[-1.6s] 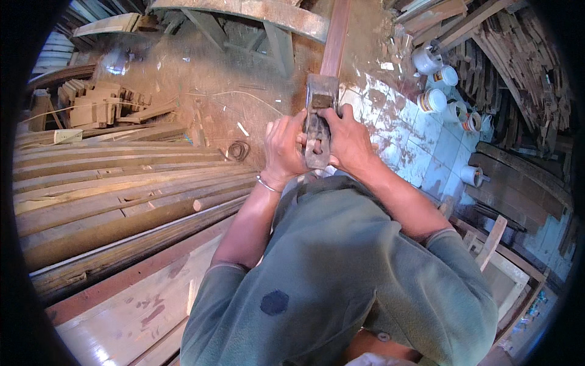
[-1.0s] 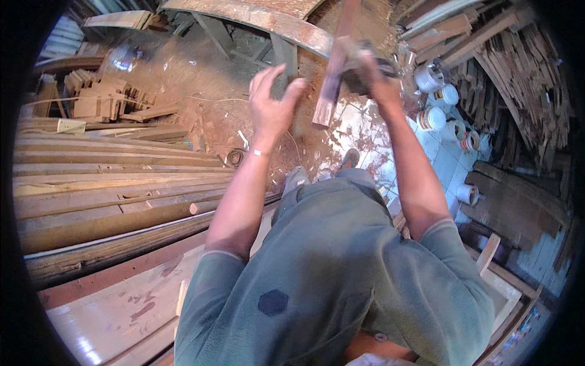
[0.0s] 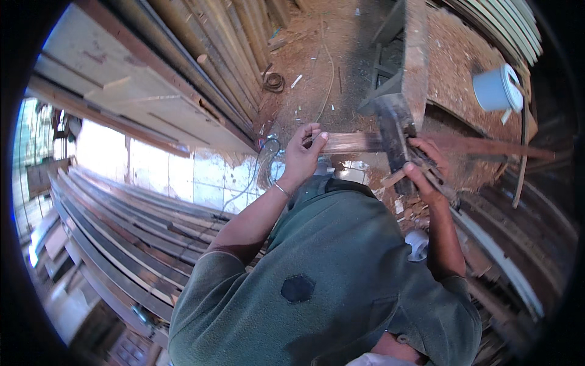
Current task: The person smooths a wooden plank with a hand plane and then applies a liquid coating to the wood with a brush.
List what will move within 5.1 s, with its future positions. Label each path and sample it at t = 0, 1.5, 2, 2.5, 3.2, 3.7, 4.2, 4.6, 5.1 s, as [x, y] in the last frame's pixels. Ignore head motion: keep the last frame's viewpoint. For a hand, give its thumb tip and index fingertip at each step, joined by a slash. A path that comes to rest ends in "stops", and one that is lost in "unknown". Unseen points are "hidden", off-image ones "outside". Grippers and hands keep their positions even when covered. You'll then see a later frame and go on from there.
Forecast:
dark wooden hand plane: [403, 145] [362, 140] [359, 133] [357, 139] [339, 141] [334, 142] [323, 144] [325, 65] [363, 117]
left hand: [324, 134]/[319, 128] [394, 104]/[380, 105] [394, 104]/[377, 101] [386, 105]/[372, 105] [351, 102]/[338, 104] [344, 104]/[329, 105] [336, 105]/[321, 105] [315, 146]/[286, 148] [274, 156]/[279, 154]
right hand: [406, 168]/[413, 142] [375, 133]/[361, 116] [370, 135]/[355, 114] [359, 136]/[343, 124] [346, 132]/[333, 124] [349, 140]/[329, 121] [334, 138]/[318, 126] [326, 56]/[323, 62] [377, 126]/[365, 108]

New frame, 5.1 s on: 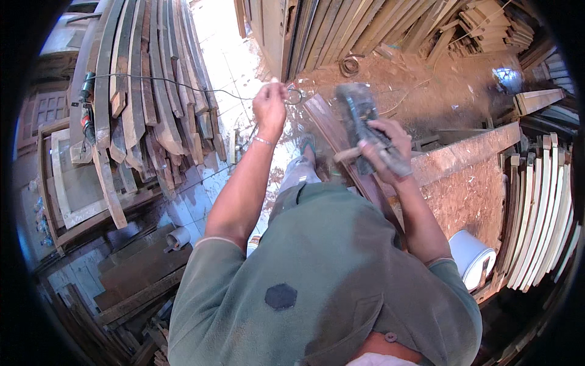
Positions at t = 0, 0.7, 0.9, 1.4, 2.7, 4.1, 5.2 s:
dark wooden hand plane: [363, 128] [306, 95] [343, 139] [337, 136] [345, 143] [309, 92] [364, 154]
left hand: [284, 83]/[289, 87] [341, 73]/[338, 72] [392, 142]/[387, 133] [385, 132]/[378, 124] [386, 142]/[382, 134] [339, 74]/[334, 70] [290, 80]/[293, 84]
right hand: [364, 144]/[372, 126] [318, 122]/[316, 90] [354, 152]/[361, 125] [343, 158]/[347, 126] [346, 172]/[351, 140] [318, 110]/[319, 85] [363, 175]/[373, 152]

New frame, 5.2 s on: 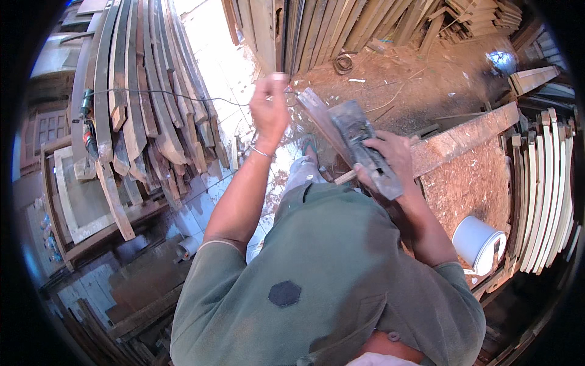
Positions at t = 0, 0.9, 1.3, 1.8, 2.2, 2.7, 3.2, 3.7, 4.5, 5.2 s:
dark wooden hand plane: [361, 145] [337, 129] [300, 91] [292, 85] [301, 92] [433, 136] [447, 188] [451, 179] stops
white plastic bucket: [477, 243] [477, 243] [477, 243] [477, 243] [477, 243] [477, 243] [477, 243] [477, 243] [492, 271] [494, 265]
round white bucket lid: [491, 253] [491, 253] [491, 253] [491, 253] [491, 253] [491, 253] [491, 253] [491, 253] [488, 249] [505, 254]
putty knife with wooden handle: [496, 252] [496, 252] [496, 252] [496, 252] [496, 252] [496, 252] [496, 252] [496, 252] [492, 253] [505, 287]
left hand: [281, 80]/[285, 83] [377, 120]/[368, 114] [330, 68]/[321, 69] [315, 54]/[310, 59] [329, 67]/[322, 70] [312, 104]/[303, 97] [298, 93]/[297, 90] [282, 80]/[284, 89] [461, 257]/[482, 232] [475, 264]/[493, 236]
right hand: [363, 166]/[370, 142] [345, 159]/[343, 125] [305, 115]/[304, 86] [298, 109]/[293, 79] [311, 117]/[308, 84] [437, 132]/[443, 131] [444, 183]/[454, 186] [474, 230]/[484, 226] [492, 249]/[490, 251] [503, 277]/[504, 270]

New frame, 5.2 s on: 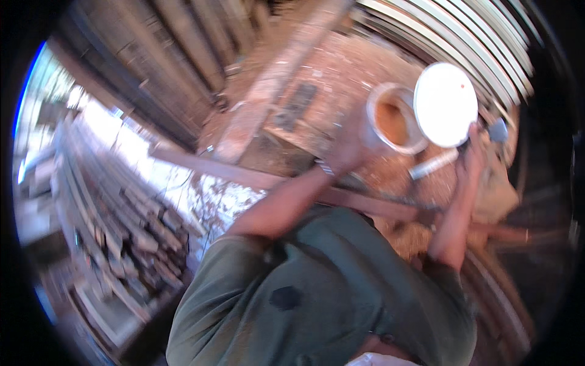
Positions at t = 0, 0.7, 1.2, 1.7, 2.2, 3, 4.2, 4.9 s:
round white bucket lid: [446, 104] [433, 165] stops
putty knife with wooden handle: [489, 133] [449, 136] [384, 126] [379, 127] [389, 126] [329, 140] [160, 149] [153, 152]
left hand: [394, 146]/[377, 100] [367, 123]/[362, 113] [155, 160]/[156, 156] [162, 205]/[160, 202] [165, 200]/[165, 196] [158, 160]/[154, 164] [168, 155]/[174, 154] [168, 157]/[174, 154]
right hand: [473, 126]/[469, 121] [443, 142]/[438, 138] [377, 117]/[380, 123] [375, 119]/[378, 124] [386, 116]/[385, 118] [335, 143]/[335, 138] [172, 145]/[169, 144] [164, 153]/[164, 146]

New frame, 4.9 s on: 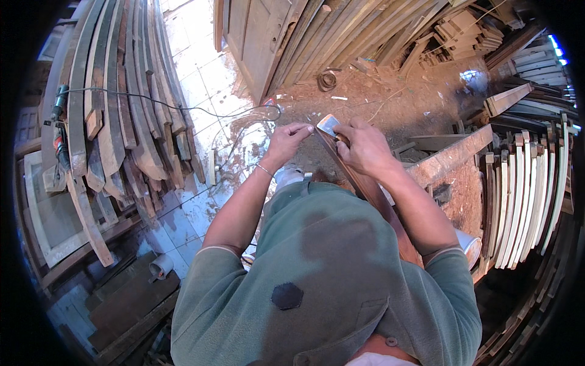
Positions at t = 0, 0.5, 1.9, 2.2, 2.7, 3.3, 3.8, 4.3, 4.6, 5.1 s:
putty knife with wooden handle: [333, 129] [358, 148] [340, 118] [353, 159] [353, 107] [332, 130] [330, 130] [407, 176] [461, 243] [457, 267]
left hand: [312, 130]/[312, 128] [309, 128]/[308, 127] [307, 127]/[308, 126] [291, 128]/[291, 127] [277, 146]/[278, 146] [273, 155]/[274, 157] [269, 163]/[270, 166] [253, 176]/[254, 180] [265, 140]/[251, 132] [463, 236]/[459, 227]
right hand: [343, 143]/[340, 130] [368, 162]/[363, 150] [348, 120]/[348, 118] [363, 164]/[363, 159] [361, 108]/[355, 103] [345, 145]/[341, 132] [340, 146]/[339, 135] [408, 193]/[410, 177] [455, 251]/[461, 243] [449, 276]/[456, 269]

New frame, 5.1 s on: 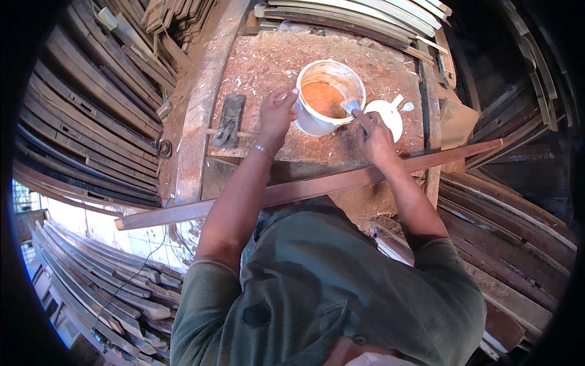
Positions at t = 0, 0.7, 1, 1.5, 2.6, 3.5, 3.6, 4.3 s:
putty knife with wooden handle: [355, 111] [373, 102] [362, 94] [362, 104] [341, 89] [342, 84] [347, 91] [337, 79]
left hand: [296, 93]/[290, 92] [309, 105]/[301, 100] [314, 105]/[304, 100] [326, 120]/[300, 102] [314, 95]/[307, 73] [336, 115]/[306, 94] [333, 112]/[307, 88] [323, 103]/[310, 73]
right hand: [362, 128]/[357, 113] [385, 108]/[376, 104] [374, 93]/[374, 88] [369, 110]/[369, 106] [356, 99]/[353, 96] [354, 95]/[355, 92] [356, 97]/[356, 95] [353, 92]/[353, 87]

